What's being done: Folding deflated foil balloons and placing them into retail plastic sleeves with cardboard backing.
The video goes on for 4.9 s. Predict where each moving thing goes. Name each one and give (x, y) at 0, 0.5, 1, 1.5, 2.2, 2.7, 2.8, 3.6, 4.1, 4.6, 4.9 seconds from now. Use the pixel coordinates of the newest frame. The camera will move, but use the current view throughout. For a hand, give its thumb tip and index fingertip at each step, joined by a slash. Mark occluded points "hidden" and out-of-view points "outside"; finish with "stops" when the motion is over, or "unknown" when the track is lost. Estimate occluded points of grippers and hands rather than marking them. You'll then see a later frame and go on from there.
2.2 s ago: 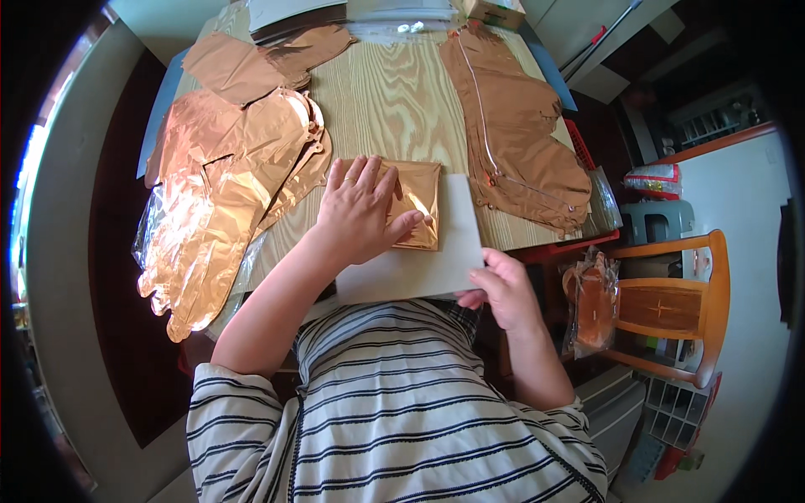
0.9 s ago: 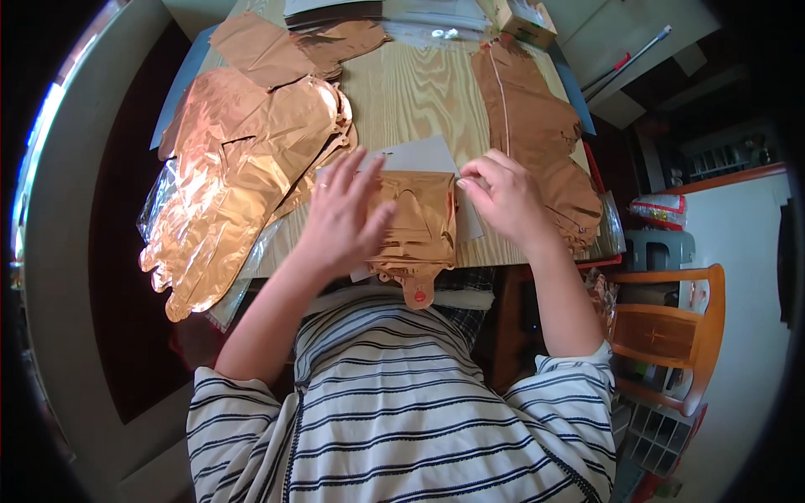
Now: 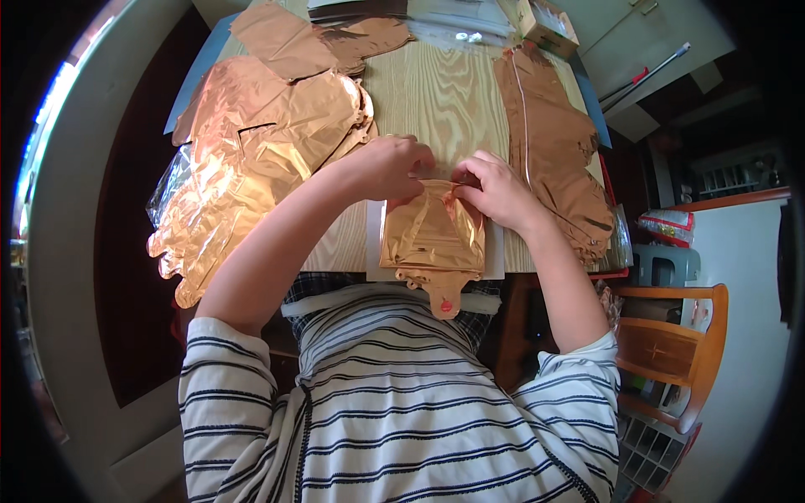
left hand: (413, 187)/(424, 163) (416, 194)/(421, 173) (419, 190)/(416, 182) (420, 179)/(412, 181) (423, 182)/(418, 181) (424, 182)/(414, 185) stops
right hand: (458, 190)/(460, 178) (454, 199)/(458, 193) (448, 196)/(451, 196) (488, 186)/(471, 176) (477, 189)/(470, 188) (473, 199)/(471, 204) (473, 199)/(472, 205) (477, 205)/(474, 218) (471, 221)/(466, 220) (483, 197)/(475, 197) (468, 195)/(469, 205)

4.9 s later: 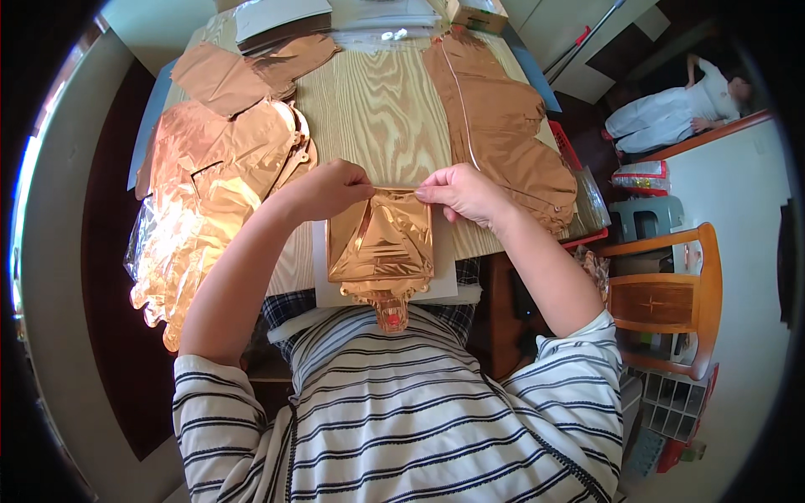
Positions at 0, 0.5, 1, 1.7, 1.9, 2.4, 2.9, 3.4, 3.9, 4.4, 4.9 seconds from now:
left hand: (373, 191)/(361, 195) (372, 192)/(362, 195) (353, 180)/(356, 179) (331, 194)/(342, 184) (331, 194)/(342, 188) (338, 200)/(334, 185) (339, 198)/(329, 182) (387, 240)/(383, 200) (386, 256)/(385, 205) stops
right hand: (415, 190)/(419, 199) (417, 189)/(418, 199) (423, 195)/(422, 203) (422, 194)/(423, 204) (423, 194)/(421, 203) (419, 193)/(420, 205) (417, 188)/(425, 201) (419, 190)/(426, 200) (424, 198)/(435, 196) (407, 218)/(418, 175) (395, 248)/(410, 192)

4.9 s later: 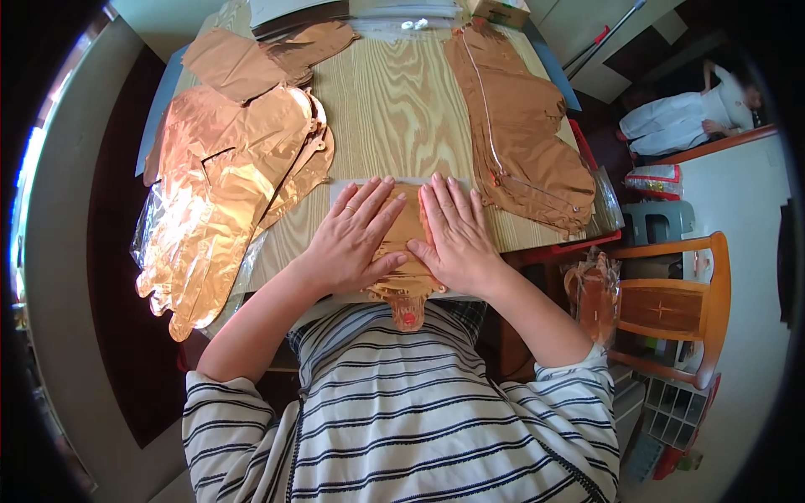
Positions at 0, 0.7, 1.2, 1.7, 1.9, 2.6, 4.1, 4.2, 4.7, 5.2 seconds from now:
folded copper foil balloon: (405, 235) (403, 207) (405, 207) (395, 209) (386, 211) (393, 206) (397, 209) stops
left hand: (403, 255)/(402, 195) (404, 227)/(391, 167) (404, 237)/(395, 172) (395, 242)/(382, 173) (387, 246)/(363, 179) (398, 229)/(364, 168) (401, 230)/(374, 169) (399, 233)/(374, 171) (403, 240)/(376, 177) (402, 241)/(378, 180)
right hand: (412, 243)/(429, 186) (407, 207)/(419, 151) (409, 205)/(422, 150) (391, 208)/(409, 153) (391, 209)/(410, 154) (392, 207)/(407, 152) (400, 204)/(414, 153) (401, 206)/(414, 154) (445, 51)/(445, 51) (428, 26)/(435, 29)

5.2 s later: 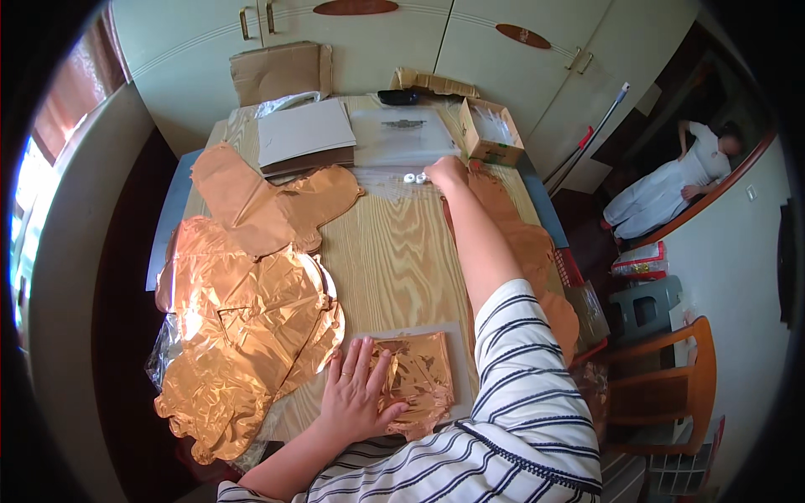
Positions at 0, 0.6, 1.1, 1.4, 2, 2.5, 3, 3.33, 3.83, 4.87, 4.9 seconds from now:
small white ribbon roll: (426, 176) (424, 357) (417, 357) (416, 357) (452, 337) (434, 351) (436, 351) (452, 443) hidden hidden hidden
left hand: (406, 405)/(385, 353) (406, 400)/(385, 348) (377, 413)/(382, 380) (377, 405)/(378, 391) (370, 351)/(374, 331) (378, 401)/(384, 376) (377, 401)/(385, 386) (363, 382)/(373, 368) (370, 379)/(379, 368) (381, 403)/(389, 379) (382, 407)/(390, 379)
right hand: (430, 169)/(436, 171) (430, 349)/(433, 344) (418, 353)/(424, 345) (419, 352)/(426, 347) (456, 326)/(451, 325) (437, 343)/(440, 339) (442, 342)/(442, 339) (457, 426)/(460, 422) (431, 425)/(424, 411) (480, 369)/(484, 347) (468, 369)/(471, 343)

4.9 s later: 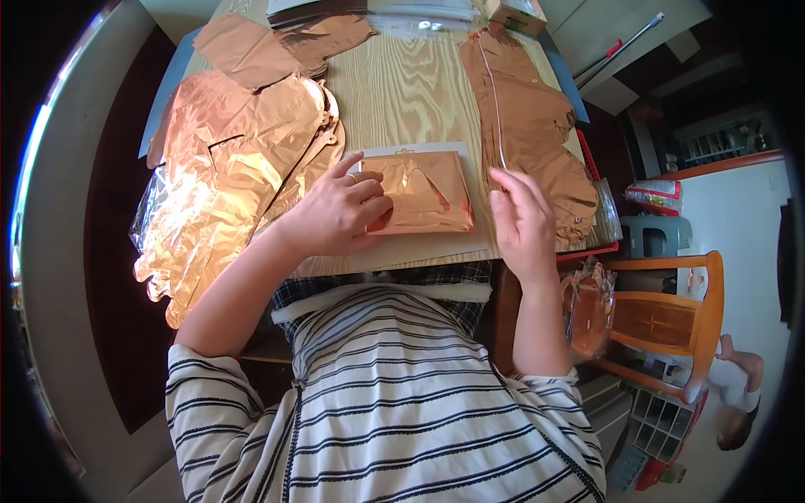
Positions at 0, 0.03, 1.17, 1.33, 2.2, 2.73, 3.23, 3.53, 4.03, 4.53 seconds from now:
folded copper foil balloon: (414, 192) (416, 195) (404, 209) (402, 208) (412, 231) (412, 232) (416, 239) (440, 220) (510, 173) (511, 168)
white cardboard backing card: (413, 202) (413, 202) (413, 202) (413, 202) (411, 225) (412, 228) (417, 234) (443, 210) (513, 152) (514, 147)
left hand: (377, 234)/(389, 202) (379, 238)/(390, 202) (379, 204)/(367, 141) (395, 228)/(386, 167) (408, 261)/(386, 194) (403, 264)/(385, 195) (407, 274)/(387, 204) (389, 200)/(382, 148) outside outside
right hand: (494, 193)/(499, 168) (481, 191)/(485, 162) (414, 219)/(433, 164) (412, 219)/(430, 165) (469, 237)/(478, 207) (440, 264)/(419, 265) (433, 267)/(428, 260) (457, 247)/(455, 252) (531, 201)/(536, 182) (533, 188)/(546, 166)

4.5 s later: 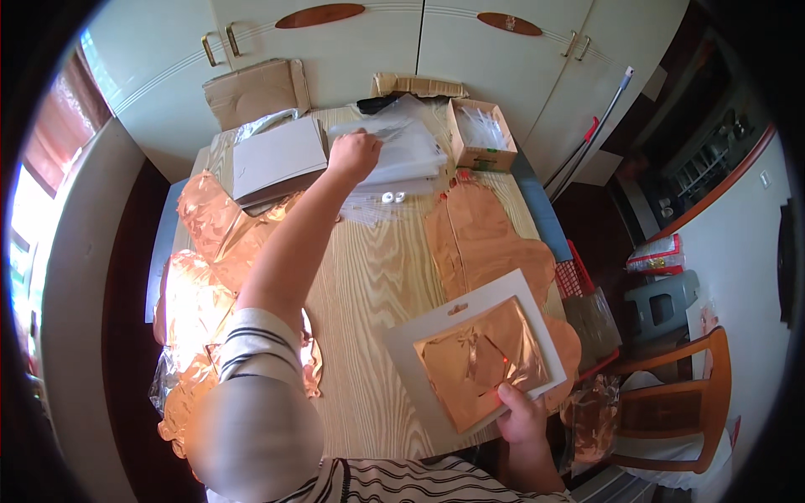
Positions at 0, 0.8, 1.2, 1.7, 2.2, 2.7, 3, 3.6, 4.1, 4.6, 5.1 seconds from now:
folded copper foil balloon: (481, 362) (408, 466) (413, 464) (416, 456) (423, 455) (419, 454) (420, 455) (422, 459) (410, 451) stops
white cardboard backing card: (475, 358) (402, 465) (407, 463) (411, 454) (419, 451) (417, 451) (419, 450) (419, 454) (408, 447) stops
clear plastic sleeve: (384, 138) (368, 411) (373, 416) (368, 421) (367, 444) (364, 441) (364, 441) (367, 444) (369, 457) (374, 454) (373, 487)
left hand: (378, 146)/(371, 150) (350, 400)/(344, 398) (352, 397)/(353, 391) (365, 407)/(360, 403) (358, 424)/(354, 418) (356, 421)/(353, 415) (357, 422)/(352, 417) (359, 426)/(356, 420) (366, 438)/(363, 437) (390, 436)/(390, 431) (341, 439)/(323, 416)
right hand: (500, 386)/(519, 346) (436, 477)/(431, 460) (438, 474)/(434, 458) (444, 465)/(442, 458) (443, 472)/(446, 463) (438, 471)/(439, 471) (439, 474)/(438, 476) (439, 478)/(437, 480) (423, 469)/(418, 470) stops

